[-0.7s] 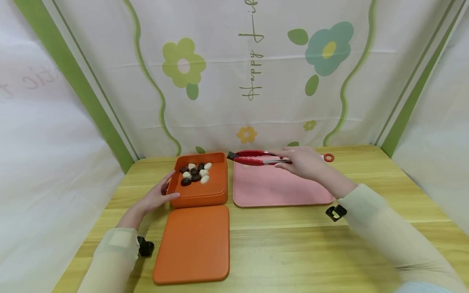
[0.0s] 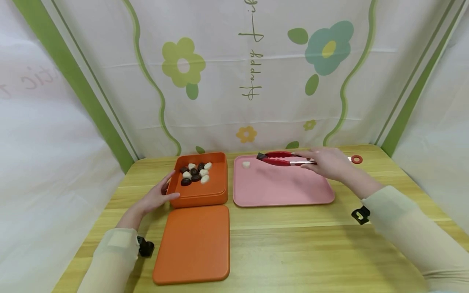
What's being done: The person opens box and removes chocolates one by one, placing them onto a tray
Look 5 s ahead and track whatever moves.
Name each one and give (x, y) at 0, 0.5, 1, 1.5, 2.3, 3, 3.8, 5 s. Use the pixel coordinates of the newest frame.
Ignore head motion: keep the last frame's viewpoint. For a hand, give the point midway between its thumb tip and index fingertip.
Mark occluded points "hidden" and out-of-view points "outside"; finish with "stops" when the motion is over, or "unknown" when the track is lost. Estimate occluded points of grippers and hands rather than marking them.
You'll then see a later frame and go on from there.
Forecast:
red kitchen tongs: (299, 161) (298, 162) (296, 163) (297, 163) (284, 157) (250, 163) (224, 171) (223, 175)
right hand: (300, 161) (299, 162) (296, 165) (298, 163) (281, 156) (247, 162) (223, 169) (222, 176)

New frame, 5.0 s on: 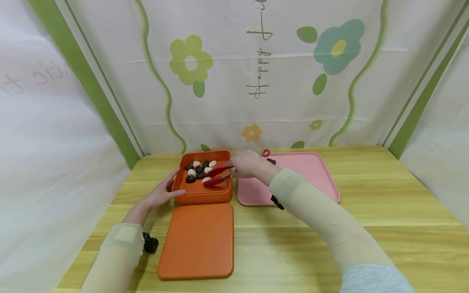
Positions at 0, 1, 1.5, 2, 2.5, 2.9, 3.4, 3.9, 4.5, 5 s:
red kitchen tongs: (229, 173) (243, 168) (264, 162) (288, 166) (308, 172) (320, 173) (328, 171) (325, 166) stops
white oval chocolate: (207, 179) (210, 168) (226, 159) (248, 160) (268, 164) (280, 162) (289, 160) stops
right hand: (227, 175) (240, 168) (262, 162) (286, 166) (307, 173) (320, 172) (328, 171) (324, 166) stops

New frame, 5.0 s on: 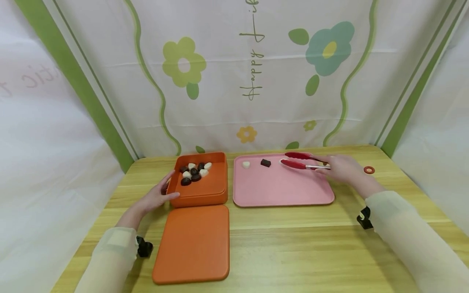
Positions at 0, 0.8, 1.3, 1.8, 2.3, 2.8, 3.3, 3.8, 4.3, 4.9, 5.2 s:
red kitchen tongs: (316, 166) (309, 167) (284, 165) (264, 163) (248, 165) (234, 168) (225, 171) (223, 171) (223, 171) (225, 169) (230, 169)
right hand: (316, 165) (308, 164) (283, 162) (262, 160) (245, 163) (231, 165) (225, 169) (222, 169) (223, 171) (225, 170) (227, 168)

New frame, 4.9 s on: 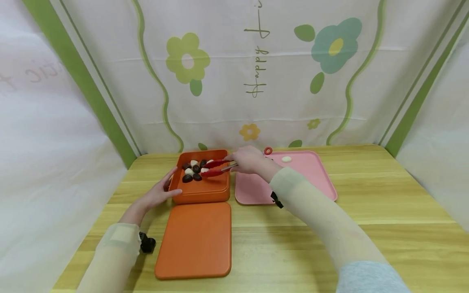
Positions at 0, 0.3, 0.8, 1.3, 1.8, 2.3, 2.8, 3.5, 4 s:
red kitchen tongs: (228, 167) (233, 167) (241, 168) (257, 170) (282, 170) (305, 174) (324, 176) (346, 171) (346, 167)
white heart-shaped chocolate: (204, 170) (206, 168) (208, 167) (220, 166) (243, 164) (265, 165) (283, 164) (304, 158) (309, 156)
right hand: (227, 167) (230, 166) (237, 167) (254, 167) (280, 169) (304, 173) (323, 176) (345, 171) (344, 166)

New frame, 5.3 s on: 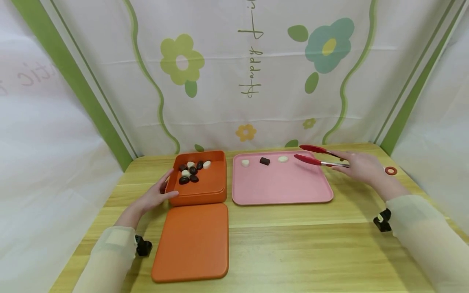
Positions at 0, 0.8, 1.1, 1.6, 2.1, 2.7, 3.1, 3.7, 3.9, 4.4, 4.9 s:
red kitchen tongs: (334, 164) (301, 167) (284, 169) (264, 168) (239, 172) (223, 176) (219, 176) (217, 176) (217, 176) (223, 175) (238, 174)
dark oval chocolate: (194, 178) (194, 178) (194, 178) (194, 178) (194, 178) (194, 178) (194, 178) (193, 179) (193, 177) (194, 175) (203, 169)
right hand: (331, 161) (300, 164) (283, 165) (262, 166) (238, 169) (220, 175) (215, 175) (214, 176) (214, 177) (220, 175) (236, 173)

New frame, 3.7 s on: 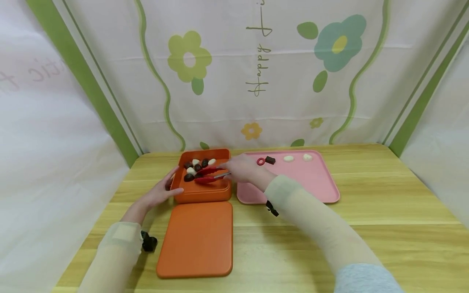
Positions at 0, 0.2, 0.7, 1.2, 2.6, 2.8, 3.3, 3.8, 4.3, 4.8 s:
red kitchen tongs: (223, 175) (223, 175) (229, 173) (244, 173) (289, 187) (290, 185) stops
dark oval chocolate: (199, 177) (199, 175) (199, 173) (208, 167) (251, 176) stops
right hand: (219, 175) (219, 175) (226, 174) (242, 172) (289, 187) (289, 185) (286, 180) (281, 179) (283, 180) (286, 179)

